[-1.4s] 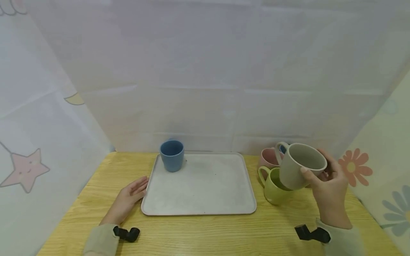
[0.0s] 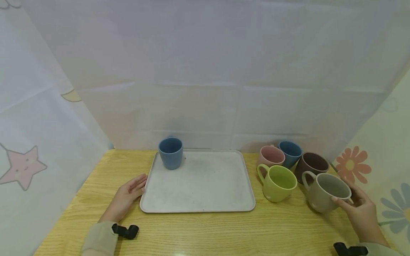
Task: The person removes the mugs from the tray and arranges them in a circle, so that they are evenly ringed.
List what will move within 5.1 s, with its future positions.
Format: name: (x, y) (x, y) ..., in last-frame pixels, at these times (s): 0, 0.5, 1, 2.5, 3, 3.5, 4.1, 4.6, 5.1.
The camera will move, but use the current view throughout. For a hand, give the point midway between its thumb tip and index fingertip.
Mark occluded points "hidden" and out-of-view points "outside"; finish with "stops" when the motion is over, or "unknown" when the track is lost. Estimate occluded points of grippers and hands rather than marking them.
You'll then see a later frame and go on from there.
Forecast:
right hand: (332, 186) (328, 186) (326, 184) (273, 159) (214, 159) (184, 155) (170, 148) stops

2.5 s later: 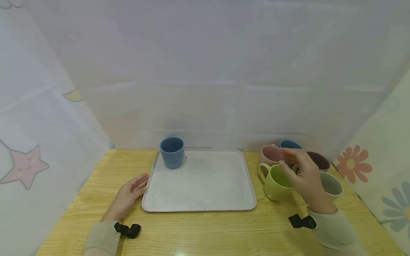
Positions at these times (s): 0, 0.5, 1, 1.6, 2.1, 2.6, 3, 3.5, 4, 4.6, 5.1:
blue mug: (172, 153) (172, 153) (172, 153) (173, 153) (173, 153) (175, 155) (180, 161) (194, 166) (220, 179) (257, 199) (287, 214)
right hand: (275, 158) (216, 158) (186, 155) (172, 148) (169, 146) (171, 148) (176, 151) (190, 158) (218, 171) (257, 190) (288, 202)

